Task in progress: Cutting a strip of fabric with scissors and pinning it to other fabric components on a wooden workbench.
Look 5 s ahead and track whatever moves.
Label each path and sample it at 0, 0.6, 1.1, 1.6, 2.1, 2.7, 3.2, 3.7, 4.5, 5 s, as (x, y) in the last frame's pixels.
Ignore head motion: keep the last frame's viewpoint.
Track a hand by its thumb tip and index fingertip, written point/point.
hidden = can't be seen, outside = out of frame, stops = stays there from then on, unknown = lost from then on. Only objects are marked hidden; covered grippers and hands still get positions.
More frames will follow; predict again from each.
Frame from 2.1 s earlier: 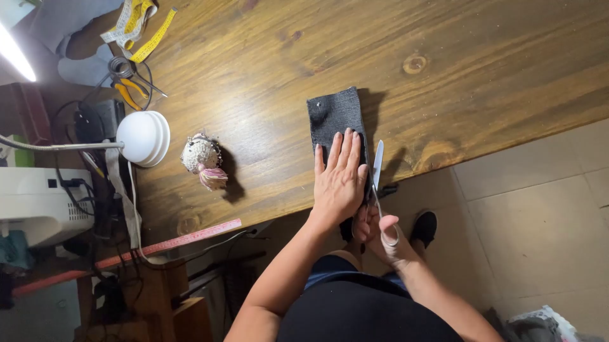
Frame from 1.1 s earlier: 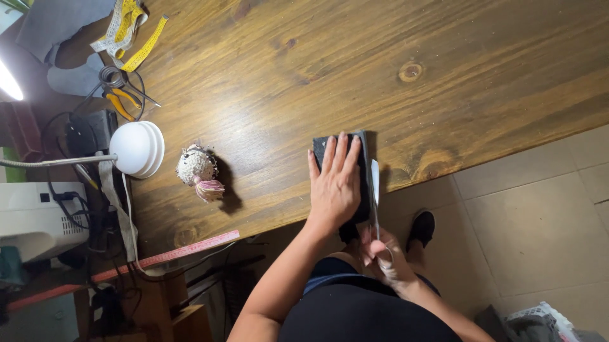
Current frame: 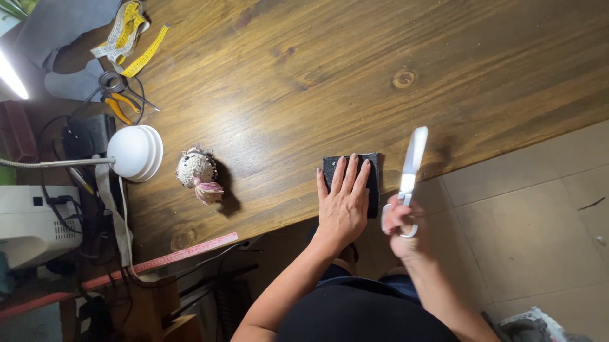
silver scissors: (408, 182) (462, 88) (422, 36) stops
long dark denim strip with gray backing: (354, 185) (340, 140) (327, 131) (335, 150) (436, 121) (263, 78) (238, 48) (241, 6) (273, 99) (263, 105)
left hand: (366, 192)/(369, 162) (320, 75)/(312, 54) (273, 59)/(257, 45) (281, 74)/(272, 63) (360, 152)/(346, 108) (285, 141)/(305, 139) (273, 204)/(260, 175) (272, 179)/(276, 159) (275, 195)/(258, 162) (282, 194)/(276, 178)
right hand: (403, 207)/(390, 206) (464, 119)/(487, 121) (380, 115)/(404, 110) (396, 190)/(404, 185) (400, 4)/outside (228, 55)/(184, 25) (326, 85)/(340, 62) unknown

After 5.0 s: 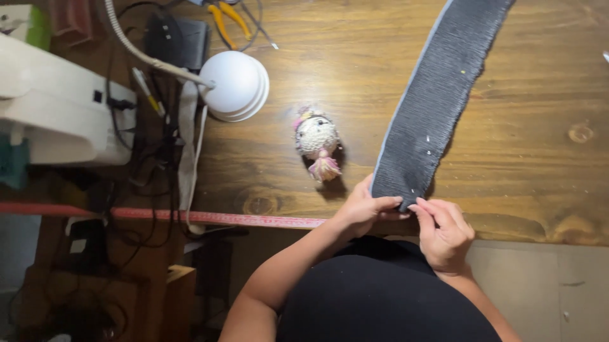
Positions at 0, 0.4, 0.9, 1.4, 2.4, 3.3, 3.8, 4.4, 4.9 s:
long dark denim strip with gray backing: (440, 100) (439, 77) (446, 64) (443, 77) (445, 49) (438, 70) (448, 51) (437, 47) (433, 65)
left hand: (404, 200)/(396, 179) (378, 209)/(368, 168) (383, 191)/(373, 183) (418, 179)/(414, 135) (408, 220)/(385, 222) (421, 161)/(415, 132) (424, 154)/(407, 154) (420, 194)/(411, 176) (422, 169)/(420, 126)
right hand: (411, 205)/(417, 202) (342, 142)/(348, 147) (348, 145)/(343, 132) (416, 160)/(420, 161) (319, 114)/(315, 121) (423, 165)/(430, 147) (438, 133)/(431, 135) (314, 133)/(311, 126) (425, 165)/(436, 141)

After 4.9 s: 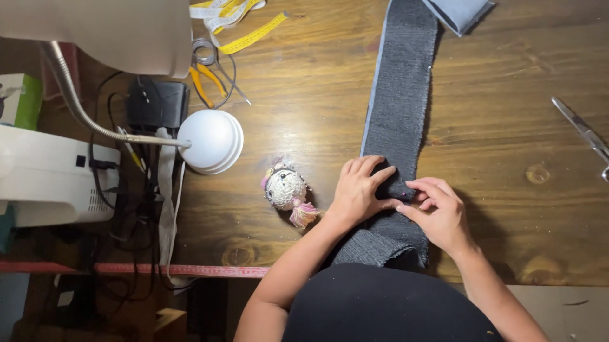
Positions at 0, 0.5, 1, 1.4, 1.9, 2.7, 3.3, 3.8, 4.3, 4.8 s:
long dark denim strip with gray backing: (400, 114) (401, 114) (400, 132) (402, 136) (404, 137) (395, 105) (395, 128) (401, 135) (402, 169) (399, 178)
left hand: (399, 211)/(394, 170) (398, 199)/(393, 182) (401, 237)/(397, 215) (411, 236)/(414, 230) (427, 163)/(411, 116) (418, 173)/(407, 133) (425, 197)/(413, 156) (421, 141)/(415, 140) (400, 129)/(394, 134) (416, 149)/(405, 143)
right hand: (400, 208)/(409, 185) (404, 202)/(397, 203) (290, 183)/(296, 187) (300, 187)/(300, 177) (422, 151)/(433, 132) (380, 136)/(376, 131) (314, 169)/(315, 160) (442, 144)/(427, 126) (425, 146)/(424, 134) (414, 151)/(419, 146)

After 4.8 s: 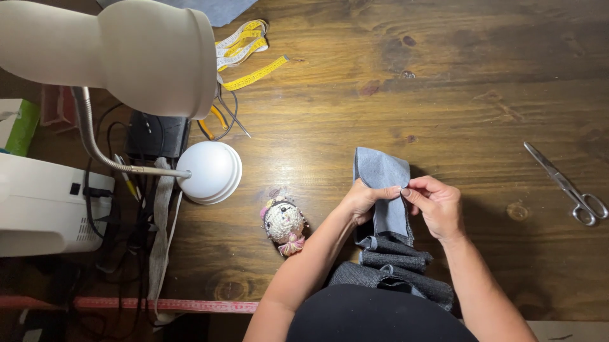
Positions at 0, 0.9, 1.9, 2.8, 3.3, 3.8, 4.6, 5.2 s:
long dark denim strip with gray backing: (388, 214) (402, 193) (460, 135) (526, 127) (494, 190) (453, 208) (459, 198) (494, 217)
left hand: (403, 187)/(393, 180) (407, 183)/(404, 182) (424, 242)/(419, 203) (427, 262)/(417, 222) (427, 258)/(422, 250) (378, 256)/(370, 249) (332, 241)/(324, 243) (330, 240)/(322, 242)
right hand: (402, 189)/(405, 185) (275, 222)/(278, 229) unknown

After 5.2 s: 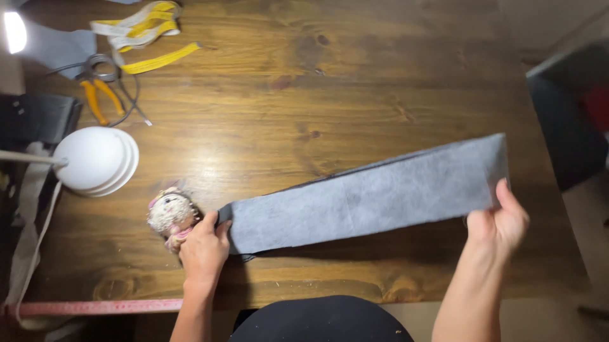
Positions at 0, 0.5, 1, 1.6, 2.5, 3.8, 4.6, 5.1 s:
silver scissors: (428, 186) (428, 186) (428, 186) (428, 186) (428, 186) (478, 276) (449, 243) (493, 227)
long dark denim strip with gray backing: (371, 198) (358, 213) (349, 212) (352, 205) (341, 217) (325, 226) (323, 228) (324, 231)
left hand: (227, 223)/(219, 225) (231, 223)/(223, 215) (233, 225)/(225, 214) (235, 223)/(228, 212) (452, 220)/(435, 207) (443, 229)/(442, 225) (437, 231)/(441, 228) (438, 220)/(431, 200)
right hand: (498, 183)/(495, 169) (485, 200)/(482, 192) (455, 191)/(487, 182) (458, 169)/(484, 149) (465, 201)/(463, 199) (476, 305)/(477, 284) (430, 279)/(456, 255) (436, 239)/(461, 238)

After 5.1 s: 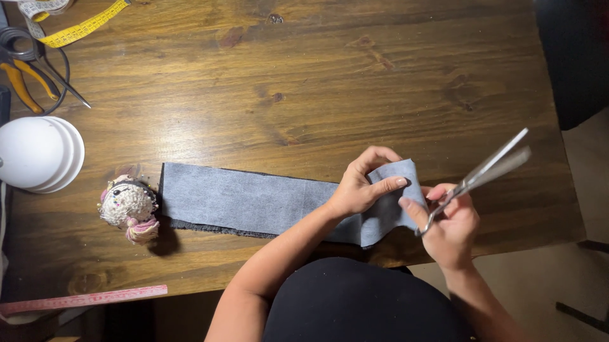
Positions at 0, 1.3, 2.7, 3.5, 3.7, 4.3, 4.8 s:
silver scissors: (466, 185) (499, 202) (555, 237) (511, 228) (506, 206) (500, 192) (506, 198)
left hand: (407, 182)/(400, 160) (392, 185)/(398, 182) (379, 160)/(383, 164) (395, 183)/(393, 181) (411, 194)/(404, 194) (418, 184)/(415, 180) (420, 187)/(418, 181)
right hand: (406, 202)/(433, 198) (423, 193)/(451, 185) (441, 202)/(476, 203) (437, 216)/(454, 207) (443, 211)/(460, 200) (440, 186)/(467, 182) (446, 188)/(473, 187)

